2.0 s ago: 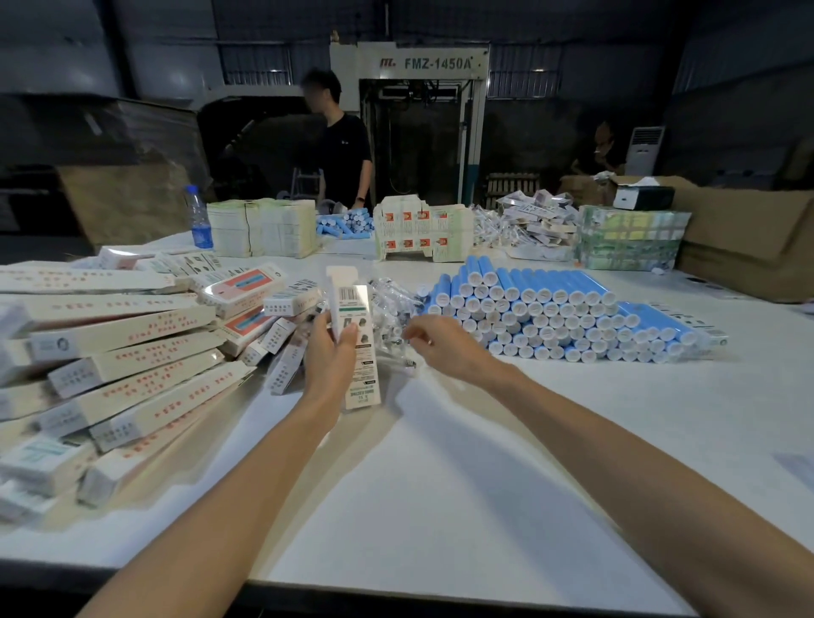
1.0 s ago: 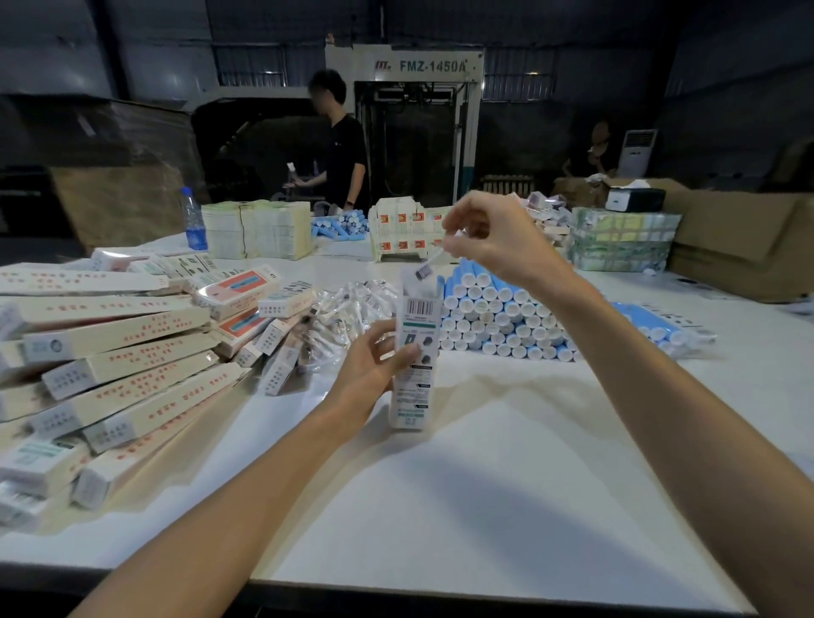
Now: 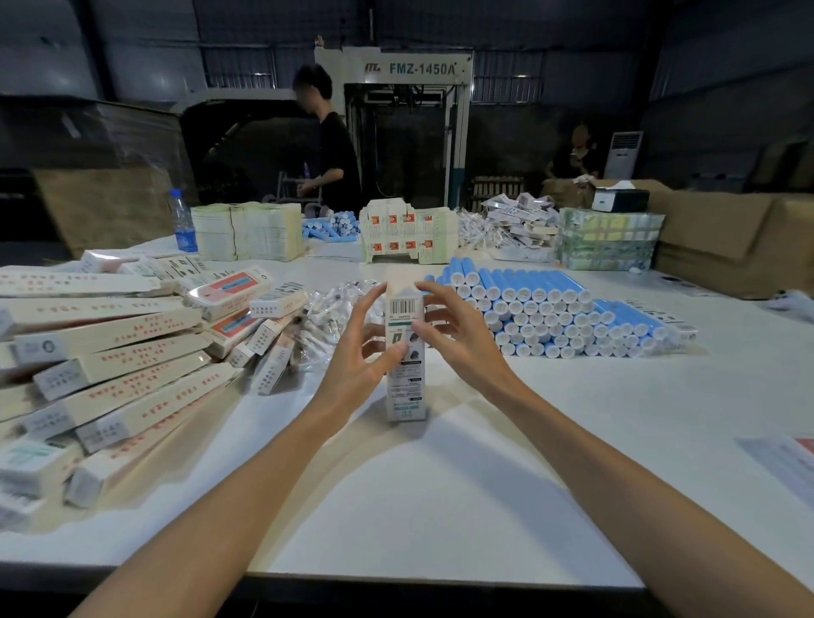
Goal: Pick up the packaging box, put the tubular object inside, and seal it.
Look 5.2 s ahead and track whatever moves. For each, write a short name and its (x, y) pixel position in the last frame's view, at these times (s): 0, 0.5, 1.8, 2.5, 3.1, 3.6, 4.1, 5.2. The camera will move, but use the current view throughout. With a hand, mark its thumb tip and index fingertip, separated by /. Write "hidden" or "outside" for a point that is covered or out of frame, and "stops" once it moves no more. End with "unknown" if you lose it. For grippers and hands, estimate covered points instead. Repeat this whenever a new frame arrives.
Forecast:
white printed packaging box: (406, 354) (408, 359) (404, 365) (406, 366) (404, 363) (404, 366) (403, 367) (420, 363)
left hand: (409, 340)/(385, 282) (407, 346)/(400, 300) (412, 347)/(386, 294) (408, 348)/(401, 299) (411, 343)/(400, 295) (387, 308)/(387, 293) (390, 304)/(389, 294) (389, 306)/(383, 301)
right hand: (414, 321)/(415, 288) (417, 316)/(414, 301) (413, 292)/(411, 295) (413, 294)/(413, 292) (414, 311)/(411, 297) (412, 310)/(406, 297) (413, 309)/(405, 296) (416, 318)/(402, 300)

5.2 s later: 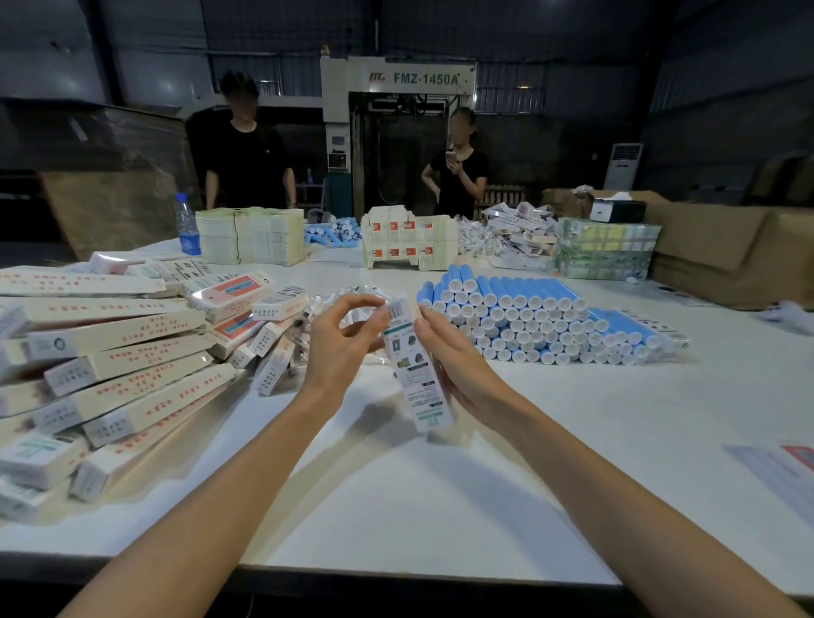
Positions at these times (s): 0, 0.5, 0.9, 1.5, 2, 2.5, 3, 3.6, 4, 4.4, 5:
white printed packaging box: (416, 366) (518, 404) (792, 502) outside (772, 472) stops
white printed packaging box: (280, 303) (280, 303) (280, 303) (280, 303) (280, 303) (280, 286) (280, 271) (370, 312) (399, 348) (402, 353) (403, 353)
blue tube: hidden hidden hidden hidden hidden hidden hidden hidden hidden (466, 272) (472, 222)
left hand: (388, 311)/(383, 306) (454, 359)/(456, 348) (475, 416)/(490, 421) (472, 420)/(488, 426) (425, 383)/(443, 382) (303, 288)/(286, 277) (290, 300)/(267, 275) (370, 305)/(381, 311) (405, 342)/(399, 334) (410, 346)/(398, 332) (414, 349)/(404, 336)
right hand: (413, 322)/(401, 305) (493, 380)/(491, 354) (715, 465)/(729, 437) (746, 458)/(772, 449) (454, 328)/(458, 344) (401, 362)/(409, 379) (406, 361)/(414, 382) (483, 247)/(485, 251) (470, 273)/(475, 276) (469, 275)/(471, 272) (466, 234)/(483, 210)

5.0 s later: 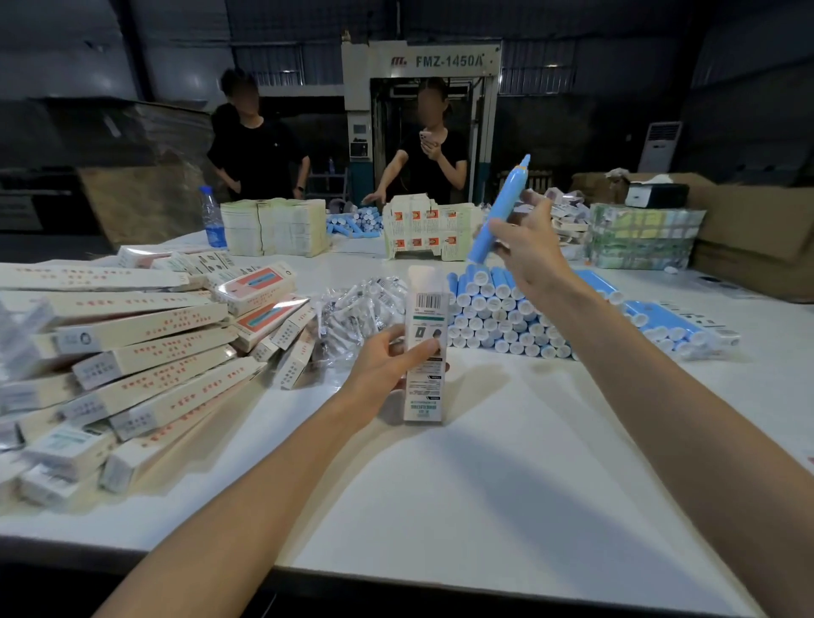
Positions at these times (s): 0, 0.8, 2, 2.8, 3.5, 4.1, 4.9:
white printed packaging box: (426, 349) (412, 347) (352, 340) (462, 354) (461, 361) stops
small brush head in clear wrapper: hidden hidden (405, 345) (476, 252) hidden hidden hidden
left hand: (438, 345)/(427, 331) (425, 335)/(413, 326) (363, 331)/(361, 320) (469, 351)/(463, 339) (470, 348)/(462, 336) (468, 346)/(437, 291) (466, 350)/(454, 298)
right hand: (494, 223)/(513, 196) (431, 276)/(428, 269) (440, 368)/(417, 353) (468, 253)/(477, 218) (446, 285)/(457, 273) (468, 330)/(475, 292) (471, 279)/(473, 270)

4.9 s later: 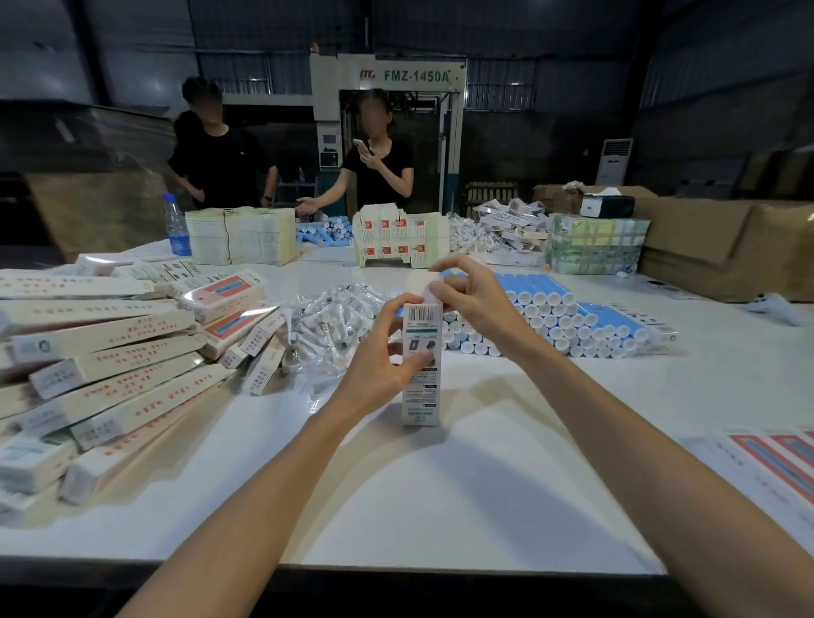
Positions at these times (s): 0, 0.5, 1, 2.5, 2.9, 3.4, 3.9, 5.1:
white printed packaging box: (422, 359) (420, 360) (420, 362) (422, 363) (422, 365) (429, 356) (642, 432) (714, 460)
left hand: (430, 350)/(417, 301) (429, 348)/(415, 298) (430, 350)/(415, 295) (431, 350)/(413, 299) (432, 352)/(414, 305) (429, 336)/(395, 298) (450, 401)/(466, 382) (395, 377)/(400, 373)
right hand: (433, 283)/(435, 274) (436, 286)/(430, 281) (430, 295)/(431, 295) (437, 315)/(431, 298) (435, 316)/(427, 305) (439, 336)/(420, 325) (617, 424)/(629, 404) (419, 329)/(421, 337)

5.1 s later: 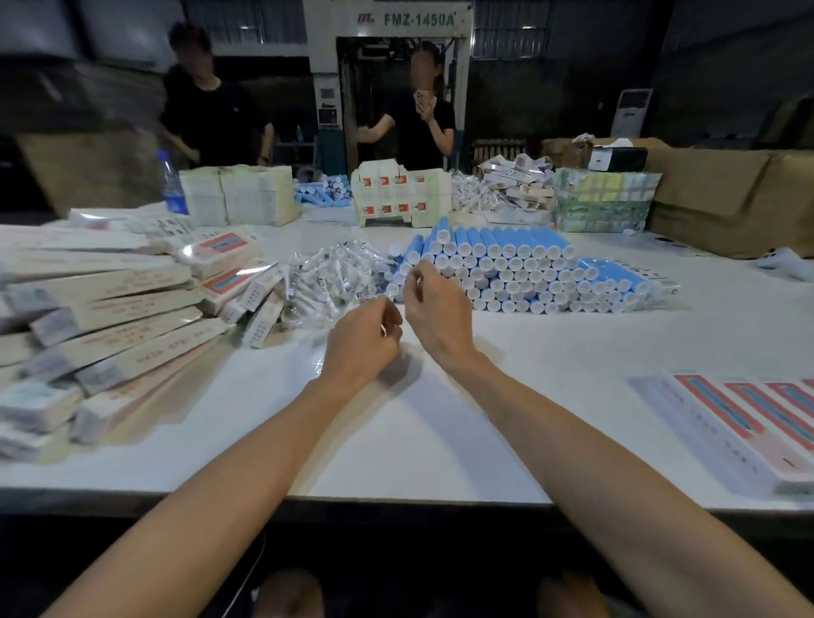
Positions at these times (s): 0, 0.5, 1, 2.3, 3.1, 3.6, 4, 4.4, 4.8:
white printed packaging box: (219, 251) (219, 251) (219, 251) (347, 288) (364, 307) (352, 302) (302, 294) (315, 297) (389, 299)
blue tube: hidden hidden hidden (429, 242) (378, 195) hidden hidden hidden hidden
small brush head in clear wrapper: hidden hidden hidden hidden hidden hidden (371, 293) (380, 288) (460, 256)
left hand: (390, 329)/(395, 325) (310, 270)/(302, 258) (272, 278)/(251, 287) (368, 293)/(334, 282) (372, 298)/(359, 295) (359, 289)/(349, 288) (303, 281)/(294, 282) (318, 280)/(314, 276) (398, 289)/(387, 280)
right hand: (413, 281)/(416, 289) (414, 305)/(413, 313) (410, 307)/(408, 316) (437, 228)/(448, 216) (370, 201)/(390, 132) (370, 240)/(365, 223) (382, 300)/(382, 301) (408, 305)/(397, 295) (472, 249)/(473, 238)

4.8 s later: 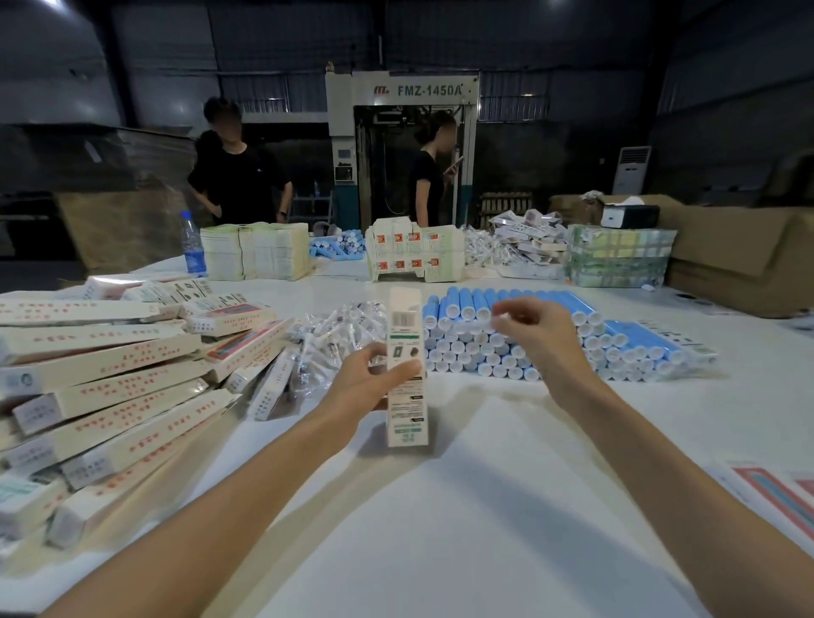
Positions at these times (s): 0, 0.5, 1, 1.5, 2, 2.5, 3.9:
white printed packaging box: (406, 371) (464, 377) (460, 380) (463, 384) (465, 384) (465, 386) (461, 390)
small brush head in clear wrapper: (483, 327) (479, 287) hidden hidden hidden hidden hidden
left hand: (417, 363)/(404, 351) (478, 372)/(461, 359) (476, 368)/(461, 357) (483, 374)/(449, 302) (479, 376)/(459, 319) (484, 380)/(455, 311) (481, 377)/(449, 309)
right hand: (495, 320)/(496, 308) (478, 276)/(493, 255) (474, 312)/(467, 302) (471, 354)/(472, 314) (478, 332)/(472, 316) (478, 306)/(475, 301) (475, 319)/(471, 318)

